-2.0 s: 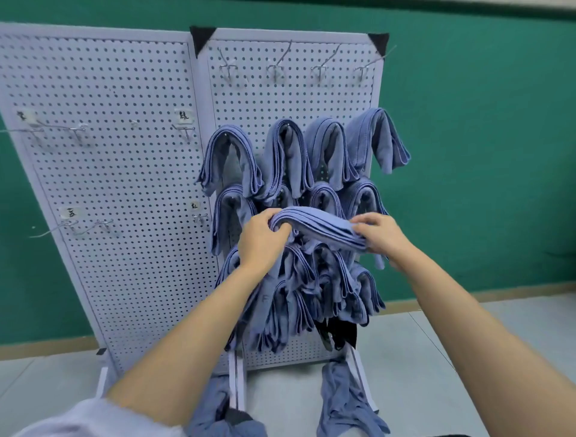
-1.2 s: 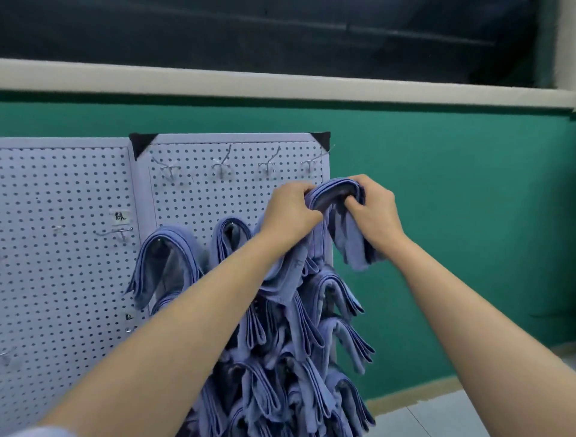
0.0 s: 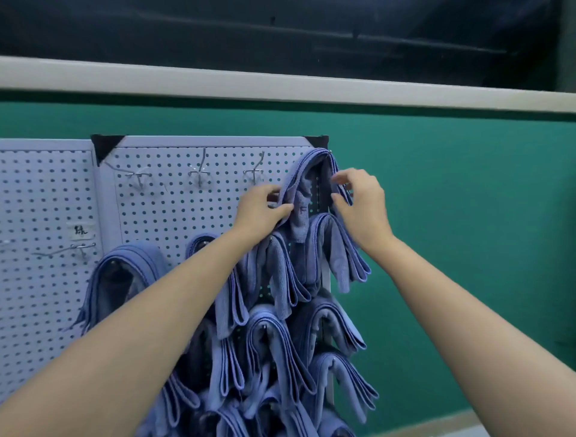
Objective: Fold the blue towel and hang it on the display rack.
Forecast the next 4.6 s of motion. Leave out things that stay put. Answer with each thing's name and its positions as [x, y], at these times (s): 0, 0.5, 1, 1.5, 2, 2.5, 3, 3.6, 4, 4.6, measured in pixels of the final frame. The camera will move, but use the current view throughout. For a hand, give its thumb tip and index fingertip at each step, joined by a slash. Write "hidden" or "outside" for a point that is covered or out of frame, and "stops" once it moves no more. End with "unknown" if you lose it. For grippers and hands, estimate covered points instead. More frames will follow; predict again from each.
blue towel: [311, 176] [318, 172] [316, 176] [315, 182] [321, 190] [319, 204] stops
left hand: [291, 203]/[290, 189] [259, 203]/[261, 211] [258, 200]/[262, 211] [276, 190]/[277, 208] [310, 207]/[302, 184] [269, 366]/[283, 355] outside outside outside outside
right hand: [337, 195]/[333, 180] [294, 200]/[287, 183] [289, 211]/[293, 200] [319, 195]/[323, 210] [337, 221]/[336, 211] [318, 354]/[311, 345] outside outside outside outside

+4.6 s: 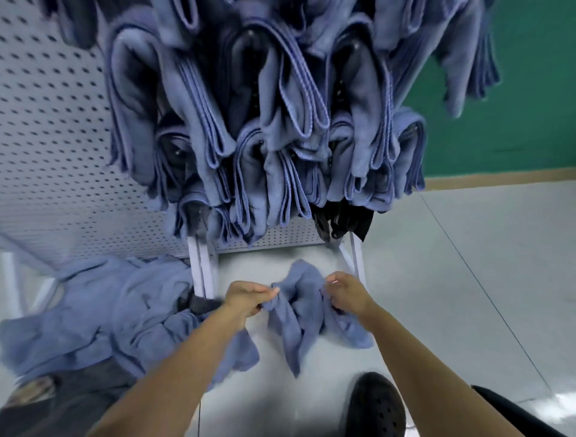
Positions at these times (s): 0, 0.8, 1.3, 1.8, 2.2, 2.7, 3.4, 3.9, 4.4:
blue towel: [306, 308] [278, 329] [211, 354] [179, 410] [172, 414] [92, 253] [176, 316] [167, 315] [181, 267]
left hand: [278, 292]/[274, 296] [143, 387]/[157, 379] [178, 300]/[197, 210] [191, 381]/[214, 321] [144, 272]/[132, 310] outside unknown
right hand: [328, 289]/[327, 289] [347, 153]/[325, 160] [155, 279]/[146, 234] [279, 203]/[256, 204] [228, 212]/[254, 225] [248, 243]/[231, 288] [234, 201]/[207, 253] [294, 153]/[264, 175] [348, 169]/[340, 161]

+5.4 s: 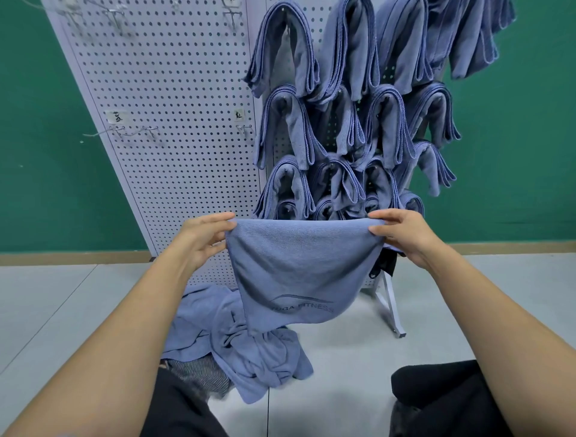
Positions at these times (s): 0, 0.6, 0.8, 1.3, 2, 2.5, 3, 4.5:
blue towel: [301, 268] [298, 266] [293, 257] [296, 274] [300, 274] [301, 257] [308, 254] [314, 200]
left hand: [238, 227]/[238, 216] [223, 226]/[228, 228] [218, 215]/[220, 221] [262, 212]/[263, 214] [301, 206]/[302, 208] [284, 210]/[293, 211] [291, 199]/[301, 202] [246, 190]/[252, 198]
right hand: [368, 231]/[366, 216] [373, 224]/[370, 225] [368, 213]/[372, 220] [331, 214]/[333, 213] [309, 218]/[304, 206] [323, 240]/[330, 234] [336, 216]/[343, 197] [378, 164]/[369, 177]

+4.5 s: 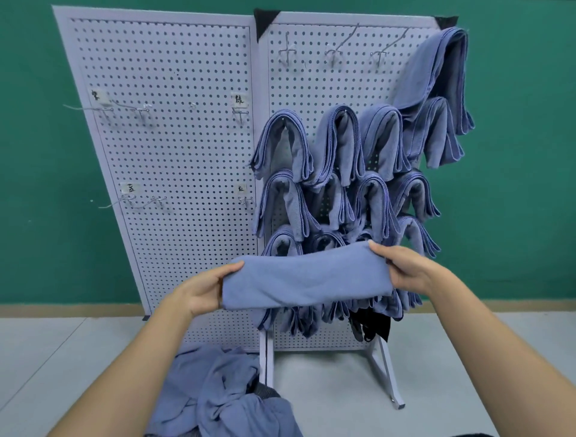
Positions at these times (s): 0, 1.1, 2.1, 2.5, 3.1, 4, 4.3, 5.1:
blue towel: [308, 278] [298, 226] [349, 221] [354, 200] [353, 185] [417, 18] [395, 46] [386, 69]
left hand: [245, 268]/[251, 273] [206, 206]/[223, 211] [353, 233]/[320, 215] [321, 224]/[325, 203] [355, 171]/[358, 161] [405, 6]/outside [385, 32]/[389, 22] [378, 84]/[377, 62]
right hand: [366, 246]/[358, 256] [386, 220]/[376, 221] [354, 170]/[350, 169] [410, 176]/[405, 169] [363, 195]/[372, 169] [447, 10]/outside [421, 42]/[411, 35] [403, 89]/[413, 70]

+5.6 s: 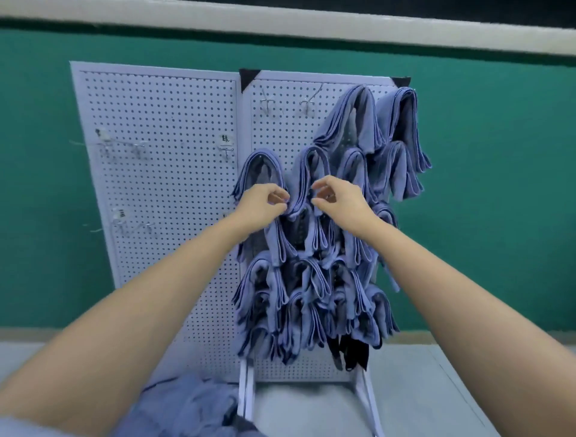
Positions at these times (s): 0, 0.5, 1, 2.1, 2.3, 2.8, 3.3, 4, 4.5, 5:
blue towel: [184, 405] [184, 405] [184, 405] [181, 393] [182, 381] [273, 407] [269, 335] [269, 359] [267, 351] [271, 356]
left hand: [285, 203]/[290, 197] [170, 349]/[177, 345] [154, 422]/[161, 421] [189, 349]/[186, 354] [215, 338]/[198, 342] [278, 365]/[274, 363] [264, 301]/[269, 303] [230, 310]/[230, 309] [216, 307]/[224, 311] [212, 302]/[218, 310]
right hand: [312, 197]/[312, 188] [225, 351]/[224, 346] [205, 399]/[202, 400] [212, 361]/[223, 354] [225, 327]/[237, 324] [266, 314]/[260, 309] [295, 323]/[297, 341] [320, 294]/[311, 295] [314, 310]/[316, 304] [333, 308]/[329, 311]

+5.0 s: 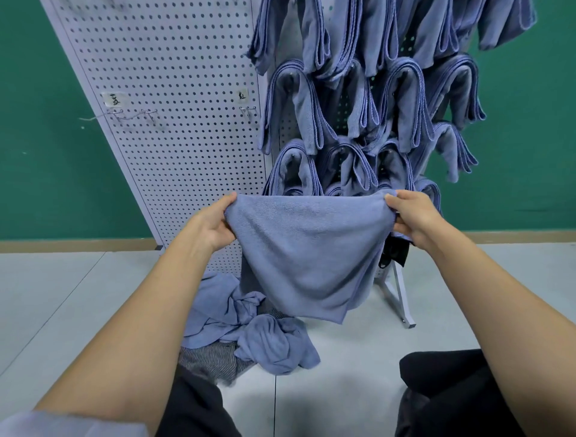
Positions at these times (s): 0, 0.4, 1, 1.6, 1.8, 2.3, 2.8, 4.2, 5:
blue towel: [311, 250] [308, 255] [309, 258] [304, 260] [302, 262] [299, 250] [304, 256] [351, 228] [376, 191]
left hand: [241, 194]/[249, 202] [243, 198]/[247, 202] [247, 215]/[244, 204] [235, 226]/[235, 210] [227, 215]/[234, 213] [223, 202]/[230, 208] [299, 191]/[298, 191] [325, 176]/[319, 165] [327, 124]/[323, 122]
right hand: [385, 198]/[380, 201] [381, 201]/[377, 199] [384, 204]/[384, 203] [379, 218]/[378, 207] [377, 221]/[378, 216] [377, 195]/[380, 201] [316, 194]/[320, 194] [361, 167]/[367, 165] [365, 90]/[388, 107]

